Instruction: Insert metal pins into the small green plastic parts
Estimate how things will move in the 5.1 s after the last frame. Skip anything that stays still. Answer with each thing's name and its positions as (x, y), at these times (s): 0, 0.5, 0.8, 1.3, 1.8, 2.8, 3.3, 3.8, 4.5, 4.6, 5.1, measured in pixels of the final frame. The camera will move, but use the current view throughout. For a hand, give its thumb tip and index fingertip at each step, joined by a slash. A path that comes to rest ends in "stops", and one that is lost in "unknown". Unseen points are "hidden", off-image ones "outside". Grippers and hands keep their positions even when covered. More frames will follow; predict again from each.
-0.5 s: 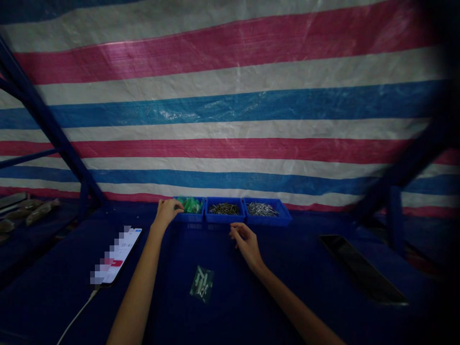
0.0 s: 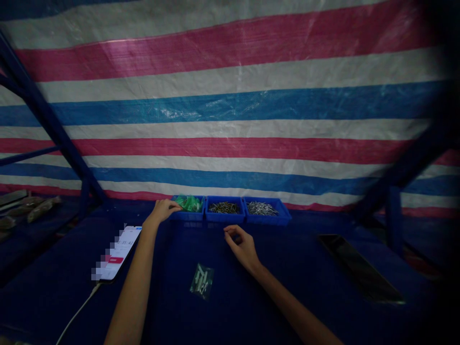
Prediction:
small clear plastic bag of parts: (201, 282) (201, 282) (203, 273) (234, 231) (227, 229) (227, 229) (228, 228) (228, 228) (226, 229) (226, 229) (220, 217)
left hand: (181, 208)/(182, 208) (181, 203)/(182, 206) (186, 197)/(187, 199) (229, 225)/(227, 227) (225, 224)/(223, 222) (227, 236)/(232, 224) (227, 234)/(230, 223) (225, 234)/(227, 225) (225, 228)/(224, 229) (225, 228)/(223, 231) (218, 218)/(217, 217)
right hand: (227, 233)/(225, 231) (205, 275)/(200, 253) (202, 280)/(197, 255) (232, 228)/(232, 221) (234, 228)/(231, 223) (232, 233)/(233, 234) (232, 232)/(233, 230) (233, 231)/(234, 231) (232, 230)/(233, 221) (232, 230)/(233, 220) (234, 227)/(232, 219)

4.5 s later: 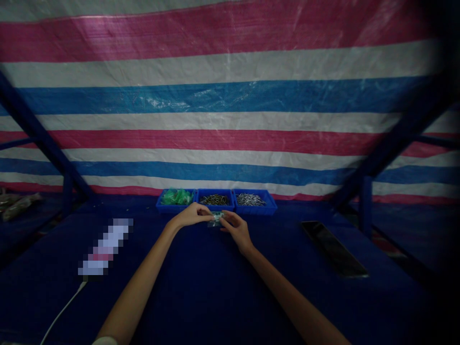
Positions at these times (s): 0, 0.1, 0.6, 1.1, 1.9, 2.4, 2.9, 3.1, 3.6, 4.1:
small clear plastic bag of parts: (216, 219) (216, 220) (210, 209) (181, 197) hidden hidden hidden hidden hidden hidden
left hand: (215, 218)/(214, 220) (215, 218)/(213, 222) (208, 209)/(207, 208) (182, 199)/(181, 197) (187, 201)/(187, 199) (186, 201)/(185, 200) (186, 203)/(185, 203) (185, 202)/(185, 202) (186, 206)/(187, 206) (195, 197)/(194, 200)
right hand: (221, 220)/(222, 212) (221, 220)/(222, 210) (223, 217)/(221, 210) stops

